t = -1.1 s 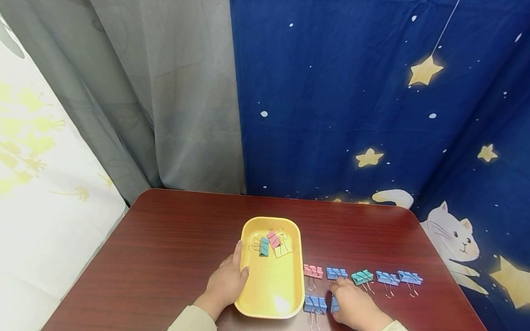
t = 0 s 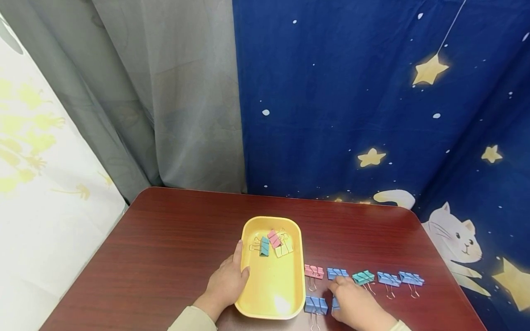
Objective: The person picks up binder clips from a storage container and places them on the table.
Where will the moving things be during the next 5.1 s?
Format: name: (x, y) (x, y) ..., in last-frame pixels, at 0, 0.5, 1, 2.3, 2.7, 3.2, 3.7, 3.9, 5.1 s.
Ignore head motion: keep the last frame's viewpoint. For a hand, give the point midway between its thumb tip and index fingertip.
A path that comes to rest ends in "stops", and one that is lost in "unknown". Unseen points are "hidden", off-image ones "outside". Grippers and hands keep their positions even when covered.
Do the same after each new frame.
right hand: (328, 304) (326, 283) (313, 257) (268, 239) (259, 241) (255, 241) (253, 241) (254, 243) (255, 249)

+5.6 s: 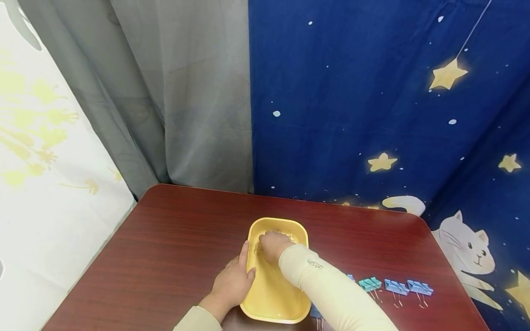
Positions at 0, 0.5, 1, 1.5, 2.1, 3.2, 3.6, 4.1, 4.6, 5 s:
teal binder clip: hidden hidden (265, 246) (266, 244) (274, 244) (304, 252) (316, 258) (327, 263) (340, 271) (352, 279)
right hand: (261, 251) (260, 248) (259, 244) (258, 243) (265, 242) (294, 251) (306, 257) (318, 262) (331, 270) (342, 279)

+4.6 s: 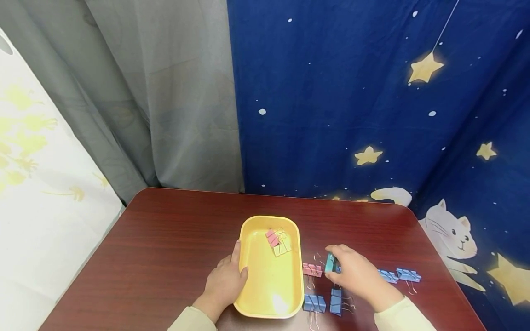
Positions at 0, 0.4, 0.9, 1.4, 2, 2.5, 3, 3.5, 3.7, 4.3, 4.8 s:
teal binder clip: (330, 264) (342, 271) (352, 279) (361, 289) (368, 299) (373, 305) (373, 306) (372, 308) (372, 308) (371, 307) (372, 314)
right hand: (322, 263) (332, 272) (342, 280) (350, 290) (358, 302) (363, 308) (366, 309) (365, 311) (365, 311) (362, 309) (358, 294)

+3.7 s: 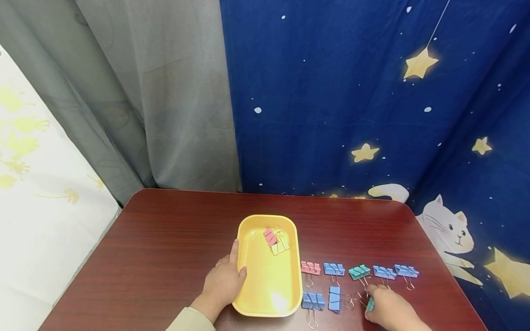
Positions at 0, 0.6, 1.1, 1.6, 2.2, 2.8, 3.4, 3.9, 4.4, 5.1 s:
right hand: (364, 308) (360, 306) (356, 291) (346, 270) (322, 249) (298, 245) (279, 246) (271, 248) stops

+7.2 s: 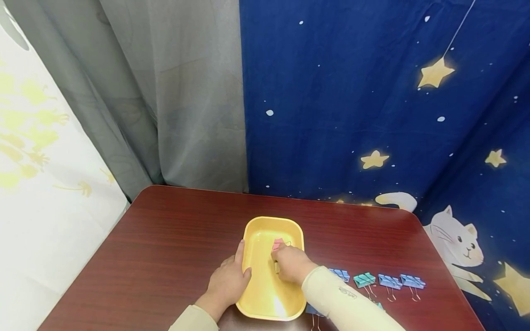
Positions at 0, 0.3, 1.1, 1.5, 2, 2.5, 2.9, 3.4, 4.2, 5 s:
yellow binder clip: (277, 268) (278, 270) (277, 274) (278, 272) (280, 268) (289, 262) (295, 261) (305, 260) (329, 260) (354, 265)
right hand: (277, 272) (278, 273) (276, 279) (275, 276) (276, 269) (286, 265) (291, 262) (299, 261) (324, 263) (350, 267)

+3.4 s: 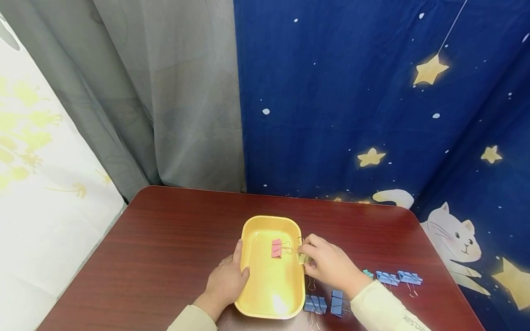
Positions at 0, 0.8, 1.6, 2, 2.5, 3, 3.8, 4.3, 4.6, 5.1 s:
yellow binder clip: (303, 258) (327, 258) (353, 262) (364, 268) (376, 278) (384, 286) (389, 301) (393, 307) stops
right hand: (298, 260) (322, 261) (348, 265) (360, 271) (372, 282) (378, 290) (382, 309) (384, 312) stops

